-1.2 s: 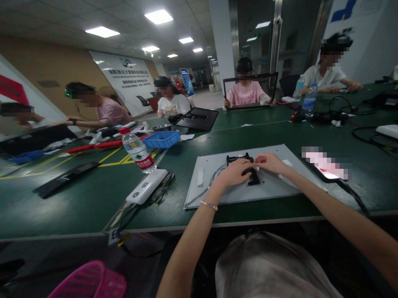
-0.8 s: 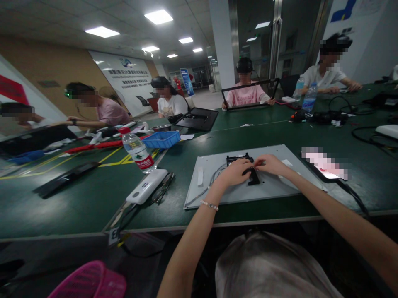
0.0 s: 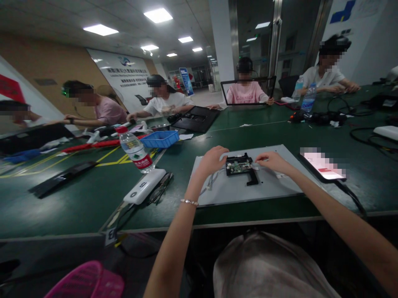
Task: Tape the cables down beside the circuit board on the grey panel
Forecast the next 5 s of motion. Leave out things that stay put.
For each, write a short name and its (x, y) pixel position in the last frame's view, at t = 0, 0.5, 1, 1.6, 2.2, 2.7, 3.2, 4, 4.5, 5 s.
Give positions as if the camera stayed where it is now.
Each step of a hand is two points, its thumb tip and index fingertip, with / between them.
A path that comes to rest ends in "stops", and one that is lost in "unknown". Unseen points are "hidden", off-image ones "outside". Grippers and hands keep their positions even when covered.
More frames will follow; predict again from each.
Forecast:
long white tape strip: (199, 177) (199, 177) (200, 178) (206, 173) (216, 173) stops
left hand: (224, 156)/(230, 151) (203, 168)/(205, 163) (202, 169)/(204, 168) (205, 165)/(206, 162) (213, 165)/(214, 163) (213, 165)/(214, 161) (213, 171)/(217, 165) (214, 171)/(218, 165) (214, 173)/(218, 162) (213, 172)/(216, 172)
right hand: (257, 162)/(255, 163) (257, 163)/(255, 165) (256, 165)/(254, 167) (256, 165)/(254, 167) (256, 165)/(253, 168) (241, 171)/(233, 168) (221, 180)/(222, 181) (220, 179)/(219, 180) stops

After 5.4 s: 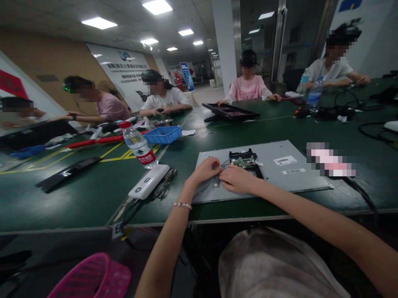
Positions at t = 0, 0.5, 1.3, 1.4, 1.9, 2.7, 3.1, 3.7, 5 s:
long white tape strip: hidden hidden (222, 172) (222, 172) (222, 172) (220, 170) (219, 169) (218, 168) (210, 169)
left hand: (221, 169)/(220, 168) (220, 170)/(221, 167) (222, 171)/(221, 167) (222, 171)/(221, 167) (221, 172)/(220, 167) (218, 168)/(221, 167) (215, 166)/(217, 164) (215, 164)/(219, 160) (208, 161)/(213, 157)
right hand: (223, 184)/(222, 183) (224, 177)/(221, 177) (227, 168)/(225, 171) (228, 168)/(226, 171) (227, 172)/(224, 174) (224, 181)/(221, 176) (224, 185)/(222, 180) (226, 178)/(222, 177) (270, 153)/(269, 153)

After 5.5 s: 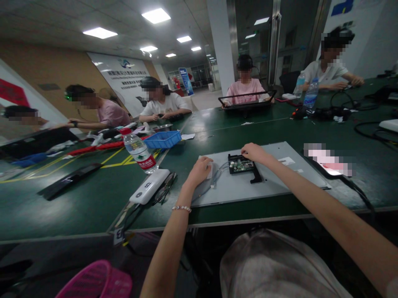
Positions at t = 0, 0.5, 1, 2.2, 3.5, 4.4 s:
left hand: (211, 166)/(215, 162) (210, 166)/(215, 162) (210, 165)/(215, 160) (228, 161)/(231, 153) (244, 164)/(233, 151) (241, 163)/(229, 150)
right hand: (244, 154)/(242, 155) (261, 151)/(259, 152) (266, 153)/(263, 152) (259, 151)/(258, 152) (235, 154)/(235, 156) (233, 153)/(230, 155)

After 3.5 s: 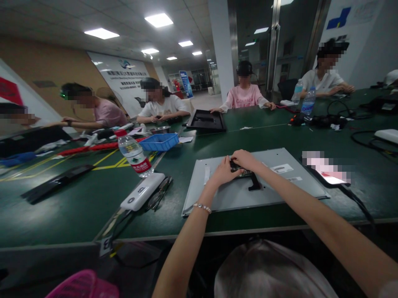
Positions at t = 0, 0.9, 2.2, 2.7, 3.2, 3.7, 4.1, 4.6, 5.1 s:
short white tape piece: (263, 166) (263, 166) (264, 165) (263, 166) (255, 167) (256, 168) (257, 169) stops
left hand: (243, 171)/(231, 157) (240, 169)/(228, 156) (240, 168)/(232, 155) (239, 169)/(236, 154) (246, 172)/(256, 166) (247, 175)/(258, 172) (249, 174)/(257, 171) (216, 159)/(219, 153) (208, 170)/(210, 168)
right hand: (234, 161)/(234, 162) (232, 159)/(229, 161) (262, 166)/(262, 163) (264, 165)/(260, 163) (258, 169)/(253, 164) (257, 170)/(251, 161) (256, 168)/(253, 162) (258, 166)/(254, 166) (256, 169)/(253, 170)

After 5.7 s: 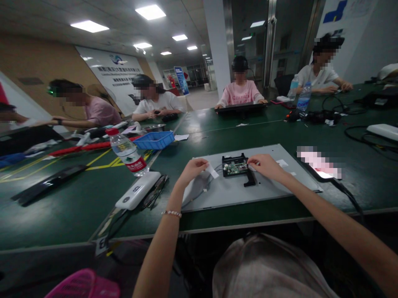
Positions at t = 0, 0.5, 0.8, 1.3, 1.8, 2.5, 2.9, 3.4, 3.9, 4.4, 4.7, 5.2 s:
long white tape strip: (212, 171) (214, 176) (212, 175) (213, 177) (212, 177) (212, 180) (208, 176) (204, 174) (202, 175) (200, 170) stops
left hand: (210, 165)/(209, 166) (209, 165)/(210, 161) (212, 173)/(214, 168) (210, 172)/(213, 170) (208, 171)/(211, 169) (212, 171)/(210, 170) (203, 165)/(209, 162) (201, 165)/(206, 164) (201, 167)/(205, 160) stops
right hand: (252, 164)/(247, 164) (229, 177)/(221, 173) (216, 194)/(214, 185) (216, 202)/(214, 190) (217, 204)/(217, 194) (218, 197)/(216, 191) (242, 167)/(237, 163) (254, 169)/(249, 164) (259, 163)/(256, 161) (240, 159)/(236, 154) (227, 158)/(225, 158) (245, 150)/(243, 151)

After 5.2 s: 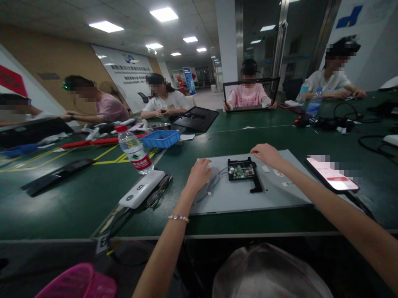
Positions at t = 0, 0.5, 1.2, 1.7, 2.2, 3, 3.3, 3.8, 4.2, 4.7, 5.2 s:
left hand: (210, 169)/(213, 162) (225, 166)/(227, 156) (230, 162)/(232, 160) (230, 163)/(231, 160) (229, 163)/(231, 160) (234, 160)/(236, 156) (239, 163)/(242, 161) (243, 167)/(249, 163) (246, 169)/(252, 167) (251, 172)/(258, 171) (250, 171)/(256, 169)
right hand: (254, 154)/(251, 155) (261, 156)/(259, 156) (253, 154)/(250, 155) (238, 160)/(234, 161) (237, 161)/(233, 161) (264, 163)/(261, 159) (266, 168)/(264, 167) (262, 167)/(257, 162) (259, 170)/(253, 165) (257, 169)/(254, 163) (259, 168)/(257, 164)

